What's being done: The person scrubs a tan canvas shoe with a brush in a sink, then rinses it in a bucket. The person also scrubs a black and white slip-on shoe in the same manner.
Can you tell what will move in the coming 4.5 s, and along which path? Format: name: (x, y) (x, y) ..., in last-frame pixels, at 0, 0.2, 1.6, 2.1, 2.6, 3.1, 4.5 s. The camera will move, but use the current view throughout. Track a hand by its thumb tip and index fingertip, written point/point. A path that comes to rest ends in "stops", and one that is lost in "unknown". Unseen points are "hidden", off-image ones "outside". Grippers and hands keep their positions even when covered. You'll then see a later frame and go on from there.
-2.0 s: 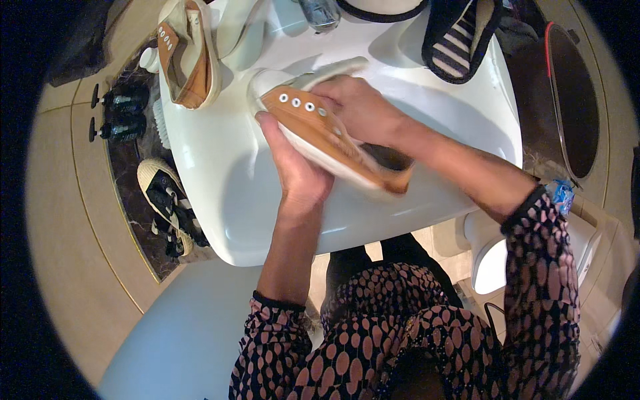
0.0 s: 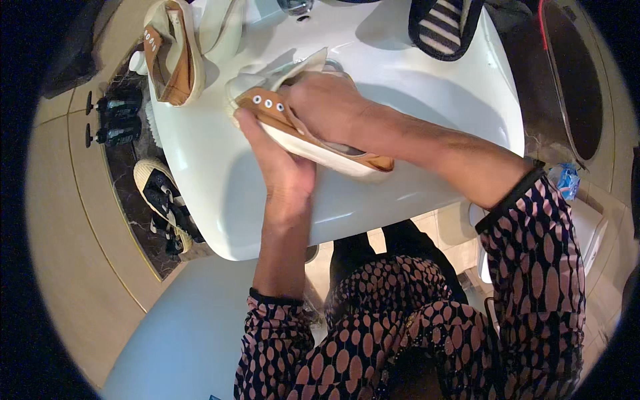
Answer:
tan canvas shoe with white toe cap: (305, 130) (290, 124) (309, 128) (298, 131) (309, 130) (275, 123) (293, 126)
pale green scrub brush: hidden hidden hidden hidden hidden (310, 136) (321, 125)
left hand: (235, 113)/(272, 88) (224, 118)/(257, 88) (232, 111)/(271, 83) (228, 120)/(266, 91) (235, 115)/(274, 87) (183, 120)/(242, 94) (235, 137)/(264, 126)
right hand: (303, 115)/(301, 111) (313, 114)/(314, 108) (309, 104)/(300, 104) (307, 124)/(292, 127) (325, 116)/(314, 119) (328, 135)/(302, 128) (341, 122)/(356, 115)

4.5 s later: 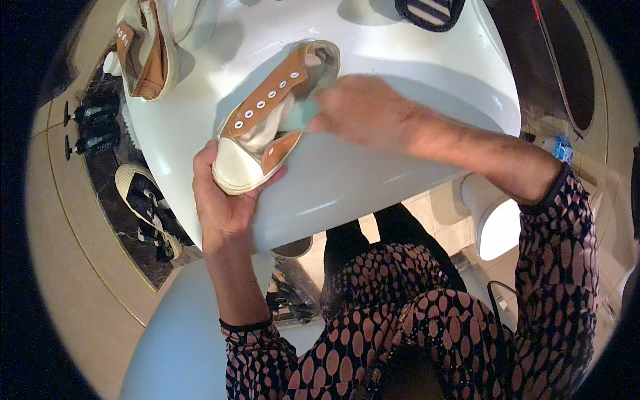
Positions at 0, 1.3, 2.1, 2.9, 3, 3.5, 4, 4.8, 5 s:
tan canvas shoe with white toe cap: (272, 118) (239, 133) (193, 124) (194, 123) (196, 117) (192, 129) (198, 133) stops
pale green scrub brush: (303, 113) (275, 115) (282, 106) (284, 110) (287, 94) (269, 108) (287, 116) (294, 114) (278, 92)
left hand: (209, 138)/(241, 120) (151, 204)/(196, 141) (174, 141)/(186, 111) (176, 144)/(191, 115) (172, 144)/(189, 114) (157, 149)/(170, 117) (164, 153)/(181, 124) (177, 149)/(190, 120) (180, 159)/(194, 129)
right hand: (325, 109)/(341, 100) (283, 122)/(289, 114) (305, 109)/(315, 96) (310, 115)/(323, 105) (312, 107)/(324, 97) (311, 106)/(288, 102) (310, 111)/(290, 105) (319, 112)/(306, 104) (300, 98)/(293, 91)

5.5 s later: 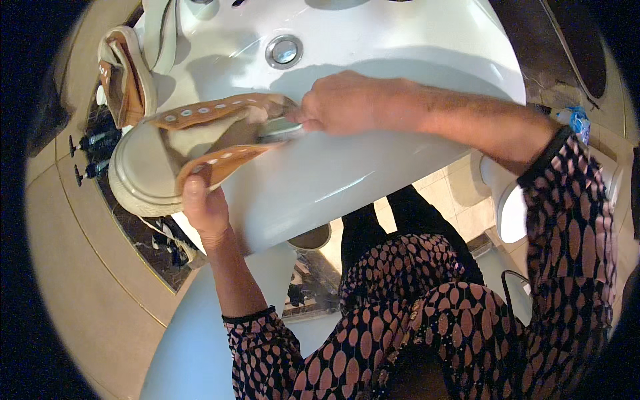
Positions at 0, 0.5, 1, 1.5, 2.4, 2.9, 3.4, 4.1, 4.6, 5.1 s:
tan canvas shoe with white toe cap: (198, 148) (199, 135) (193, 136) (198, 142) (192, 141) (195, 138) (199, 135) (197, 141) (226, 124) (232, 115)
pale green scrub brush: (283, 128) (294, 100) (293, 111) (284, 110) (274, 108) (277, 94) (280, 90) (274, 108) (276, 109) (260, 110)
left hand: (187, 175)/(193, 142) (190, 171)/(197, 139) (183, 163)/(192, 132) (183, 173)/(197, 146) (180, 168)/(190, 136) (191, 167)/(199, 138) (194, 166)/(199, 137) (175, 182)/(184, 146) (143, 155)/(178, 108) (158, 137)/(201, 90)
right hand: (312, 117)/(298, 113) (321, 94)/(298, 89) (321, 108)/(298, 96) (308, 106)/(289, 100) (310, 91)/(278, 88) (305, 93)/(275, 85) (307, 90)/(282, 78) (297, 112)/(276, 100) (288, 113)/(276, 101) (239, 116)/(238, 101)

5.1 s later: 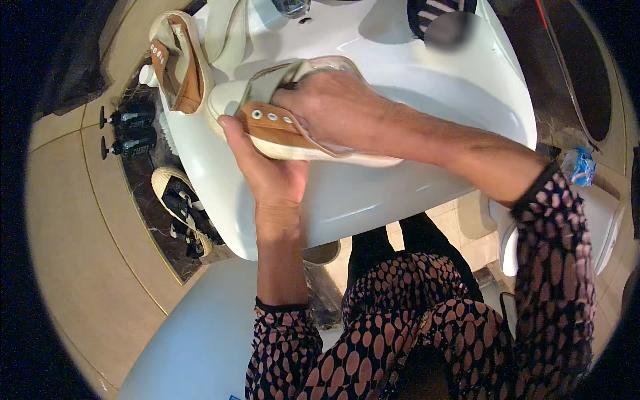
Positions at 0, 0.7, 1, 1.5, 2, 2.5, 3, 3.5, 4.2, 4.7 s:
tan canvas shoe with white toe cap: (285, 120) (292, 129) (293, 132) (317, 142) (347, 155) (319, 112) (316, 141) (338, 127) (330, 122) (329, 123)
pale green scrub brush: (312, 120) (293, 118) (284, 117) (301, 96) (272, 65) (239, 35) (251, 67) (320, 56) (366, 75) (347, 98)
left hand: (214, 124)/(259, 93) (207, 133)/(250, 102) (207, 134)/(249, 96) (215, 131)/(262, 93) (262, 106)/(307, 91) (303, 112)/(342, 107) (223, 88)/(273, 77) (296, 83)/(332, 91) (323, 105)/(326, 97) (324, 105)/(329, 93)
right hand: (296, 120)/(293, 108) (314, 129)/(296, 129) (300, 129)/(287, 125) (347, 121)/(334, 79) (298, 85)/(315, 67) (264, 71)/(281, 59) (272, 99)/(283, 93) (329, 96)/(343, 95) (379, 102)/(379, 80) (365, 107)/(359, 89)

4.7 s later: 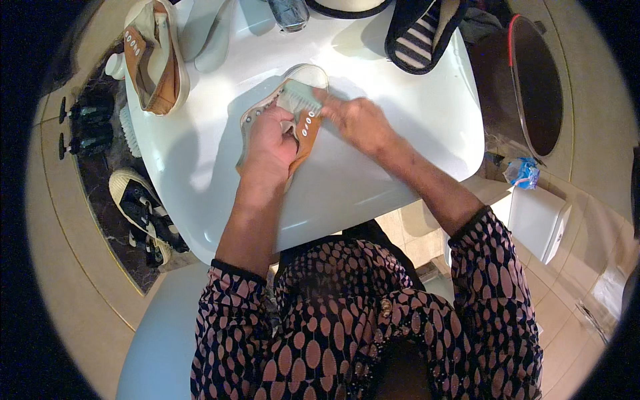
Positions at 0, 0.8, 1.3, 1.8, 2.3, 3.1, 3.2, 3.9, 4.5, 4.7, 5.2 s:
tan canvas shoe with white toe cap: (290, 122) (293, 113) (292, 111) (297, 119) (292, 112) (303, 118) (304, 117) (301, 111) (300, 106) (305, 107) (301, 101)
pale green scrub brush: (310, 98) (309, 70) (292, 83) (309, 108) (299, 65) (295, 113) (305, 94) (311, 85) (286, 112) (323, 60) (283, 122)
left hand: (287, 104)/(291, 93) (243, 89)/(290, 84) (242, 86)/(290, 79) (251, 89)/(286, 87) (234, 89)/(290, 76) (242, 93)/(297, 79) (243, 92)/(299, 79) (244, 90)/(297, 76) (239, 87)/(295, 76) (245, 86)/(300, 73) (236, 92)/(293, 79)
right hand: (327, 108)/(322, 90) (321, 92)/(319, 70) (313, 102)/(303, 84) (326, 121)/(319, 100) (318, 82)/(315, 63) (317, 111)/(310, 89) (320, 108)/(313, 86) (328, 101)/(323, 87) (303, 129)/(293, 101) (333, 77)/(331, 58) (303, 141)/(292, 112)

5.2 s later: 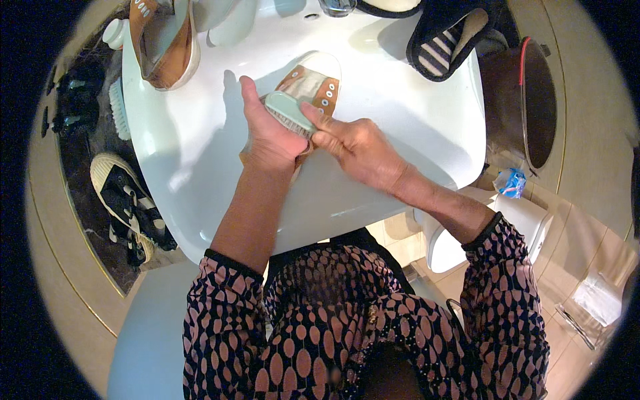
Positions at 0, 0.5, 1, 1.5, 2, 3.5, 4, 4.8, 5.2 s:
tan canvas shoe with white toe cap: (303, 100) (298, 111) (312, 122) (216, 0) outside (202, 27) stops
pale green scrub brush: (296, 116) (330, 89) (429, 120) (418, 121) (418, 121) (403, 115) (410, 119) (428, 106) (433, 109)
black and cream strapped shoe: (127, 200) (127, 200) (127, 200) (127, 200) hidden (106, 235) (129, 160) (325, 144) (318, 123)
left hand: (247, 80)/(306, 74) (265, 67)/(310, 72) (307, 87)/(317, 89) outside unknown
right hand: (315, 138)/(306, 107) (348, 102)/(339, 80) (433, 144)/(444, 112) (423, 147)/(436, 114) (426, 146)/(437, 113) (418, 141)/(416, 109) (414, 137)/(421, 108) (451, 99)/(396, 91) (445, 101)/(402, 92)

